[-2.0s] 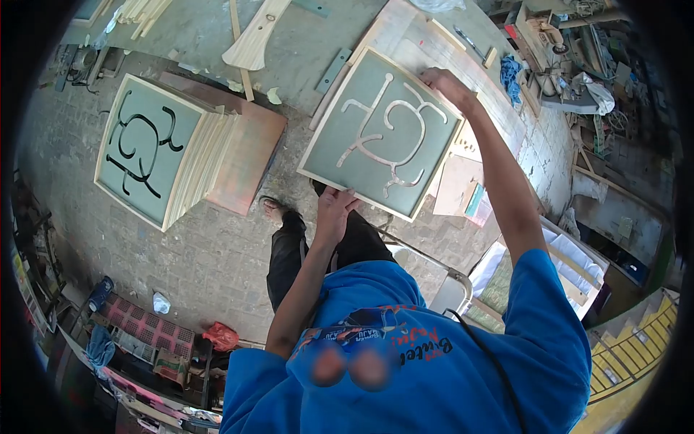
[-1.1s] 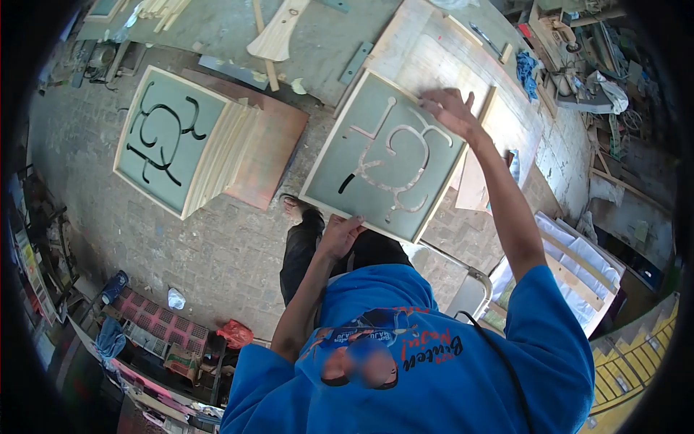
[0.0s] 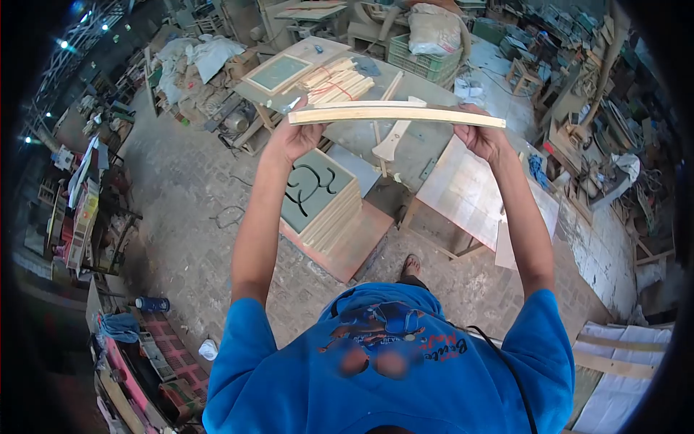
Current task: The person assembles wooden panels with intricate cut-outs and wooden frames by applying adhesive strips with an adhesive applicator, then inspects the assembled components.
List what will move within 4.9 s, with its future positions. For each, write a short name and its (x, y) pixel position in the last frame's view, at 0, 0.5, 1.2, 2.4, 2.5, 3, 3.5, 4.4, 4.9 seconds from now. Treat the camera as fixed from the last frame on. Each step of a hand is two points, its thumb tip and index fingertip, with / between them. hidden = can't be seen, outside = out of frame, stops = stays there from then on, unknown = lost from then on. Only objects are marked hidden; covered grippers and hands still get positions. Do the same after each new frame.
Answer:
wood-framed green panel with curved cut-outs: (397, 113) (398, 110) (386, 126) (367, 152) (364, 154) (353, 155) (313, 162) (300, 189) (303, 188)
left hand: (303, 95)/(327, 104) (304, 87)/(324, 92) (308, 99)/(327, 101) (292, 161)/(311, 150) (291, 164)/(311, 153) (293, 182)/(309, 167) (255, 197)/(270, 175) (219, 221)/(228, 198) (214, 222)/(223, 200)
right hand: (463, 106)/(458, 107) (464, 102)/(455, 104) (462, 112)/(453, 115) (461, 168)/(427, 136) (458, 177)/(424, 140) (450, 184)/(427, 154) (426, 195)/(405, 177) (390, 186)/(377, 174) (393, 183)/(382, 170)

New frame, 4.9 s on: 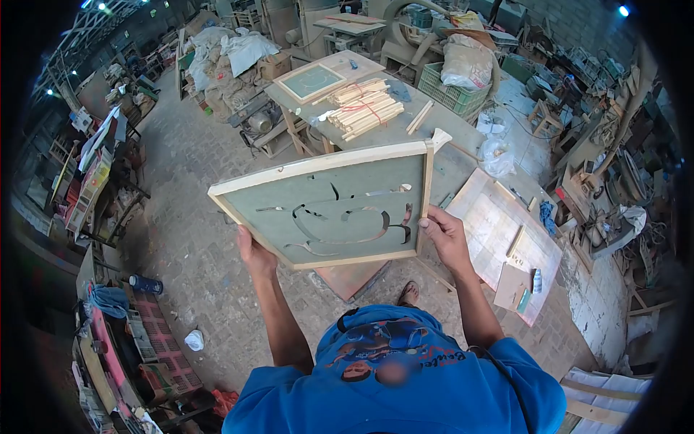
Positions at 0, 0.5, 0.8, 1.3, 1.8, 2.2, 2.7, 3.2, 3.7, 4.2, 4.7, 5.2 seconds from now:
wood-framed green panel with curved cut-outs: (334, 212) (355, 213) (352, 221) (353, 232) (352, 237) (352, 234) (374, 227) (385, 226) (386, 231) (401, 221) (438, 202) (422, 199)
left hand: (238, 227)/(249, 207) (274, 232)/(281, 215) (266, 226)/(255, 203) (258, 239)/(254, 220) (254, 243)/(255, 228) (256, 250)/(253, 233) (255, 244)/(259, 228) (254, 256)/(258, 240) (254, 267)/(254, 248) (282, 257)/(274, 233) (373, 166)/(355, 138) (360, 107)/(358, 106)
right hand: (421, 222)/(412, 207) (434, 196)/(425, 195) (433, 204)/(426, 201) (440, 214)/(433, 206) (442, 215)/(436, 210) (445, 211)/(437, 200) (451, 171)/(446, 155) (460, 176)/(452, 173) (465, 181)/(457, 179) (492, 164)/(482, 152) (530, 156)/(517, 146) (520, 134)/(504, 129)

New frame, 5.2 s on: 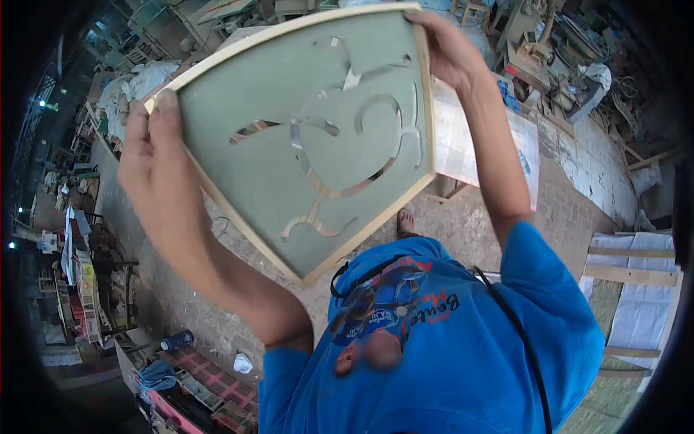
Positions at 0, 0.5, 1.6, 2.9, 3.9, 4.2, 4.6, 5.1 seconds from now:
wood-framed green panel with curved cut-outs: (314, 136) (343, 146) (334, 93) (266, 78) (250, 61) (322, 98) (412, 119) (429, 121)
left hand: (165, 95)/(177, 91) (224, 128)/(245, 122) (238, 131)/(245, 124) (257, 143)/(259, 115) (300, 141)/(272, 112) (385, 156)/(368, 136) (448, 153)/(445, 150) (465, 149)/(461, 145)
right hand: (412, 11)/(393, 15) (357, 28)/(346, 41) (383, 47)/(366, 58) (436, 61)/(420, 58) (371, 150)/(363, 91) (410, 154)/(402, 142) (474, 136)/(466, 131) (483, 117)/(478, 118)

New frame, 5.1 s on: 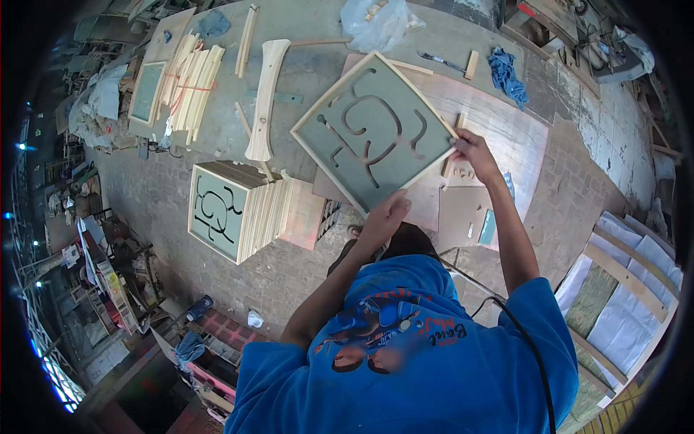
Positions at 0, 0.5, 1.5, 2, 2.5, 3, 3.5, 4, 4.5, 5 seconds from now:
small white adhesive applicator: (168, 127) (168, 127) (168, 127) (285, 130) (502, 185) (501, 176) (485, 157) (472, 150) stops
left hand: (404, 209)/(405, 193) (343, 190)/(348, 198) (167, 143)/(166, 145) (265, 153)/(266, 143) (451, 142)/(455, 134) (460, 131)/(468, 118) (460, 129)/(465, 125) stops
right hand: (451, 142)/(446, 133) (483, 140)/(479, 141) (427, 168)/(424, 186) (372, 153)/(373, 137) (509, 173)/(506, 171) (503, 166)/(495, 166) (484, 147)/(482, 150) (471, 141)/(472, 143) (470, 136)/(472, 142) (469, 135)/(471, 142)

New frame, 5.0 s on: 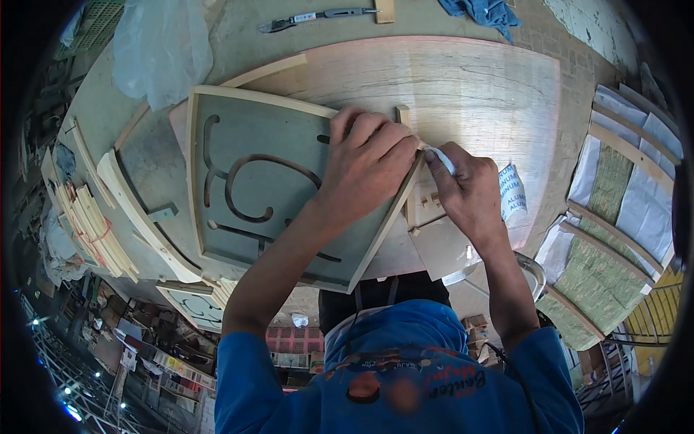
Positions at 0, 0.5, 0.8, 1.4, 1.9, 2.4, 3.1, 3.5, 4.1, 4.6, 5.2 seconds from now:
wood-framed green panel with curved cut-outs: (293, 184) (292, 186) (292, 186) (289, 190) (283, 193) (283, 197) (288, 175) (299, 162) (273, 248) (271, 269) (267, 272)
small white adhesive applicator: (441, 159) (445, 196) (457, 198) (440, 201) (444, 190) (477, 176) (517, 202) (401, 321) (395, 380) (378, 419) (369, 392)
left hand: (407, 155)/(412, 144) (409, 153)/(413, 143) (407, 152)/(413, 143) (405, 150)/(414, 114) (406, 148)/(415, 113) (405, 150)/(410, 114) (237, 286)/(231, 270) (246, 268)/(253, 255) (213, 356)/(223, 331) (212, 371)/(229, 352) (324, 367)/(325, 343)
right hand: (431, 157)/(438, 165) (428, 192)/(430, 147) (433, 195)/(438, 152) (429, 200)/(429, 158) (444, 194)/(433, 142) (484, 193)/(464, 139) (510, 189)/(493, 160) (403, 301)/(401, 280) (411, 351)/(401, 340) (392, 396)/(403, 364) (364, 369)/(386, 337)

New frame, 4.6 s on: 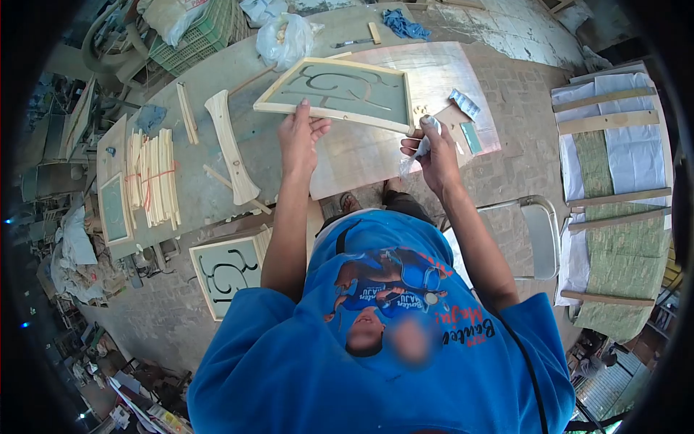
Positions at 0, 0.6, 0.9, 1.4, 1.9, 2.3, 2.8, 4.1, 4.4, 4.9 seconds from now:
wood-framed green panel with curved cut-outs: (345, 92) (339, 103) (337, 104) (327, 107) (323, 109) (322, 108) (322, 104) (178, 23) (190, 18) (254, 13)
small white adhesive applicator: (424, 141) (412, 149) (407, 151) (399, 159) (394, 159) (403, 162) hidden (383, 164) stops
left hand: (305, 104)/(316, 109) (374, 143)/(373, 149) (374, 145)/(377, 150) (368, 148)/(369, 153) (359, 148)/(363, 155) (356, 148)/(360, 154) (348, 139)/(350, 145) (189, 29)/(232, 17) (214, 36)/(245, 20) (191, 114)/(211, 88)
right hand: (424, 124)/(423, 122) (403, 147)/(411, 134) (402, 151)/(409, 137) (395, 156)/(402, 140) (393, 159)/(395, 147) (400, 156)/(400, 151) (396, 110)/(374, 121) outside outside (385, 11)/(362, 15)

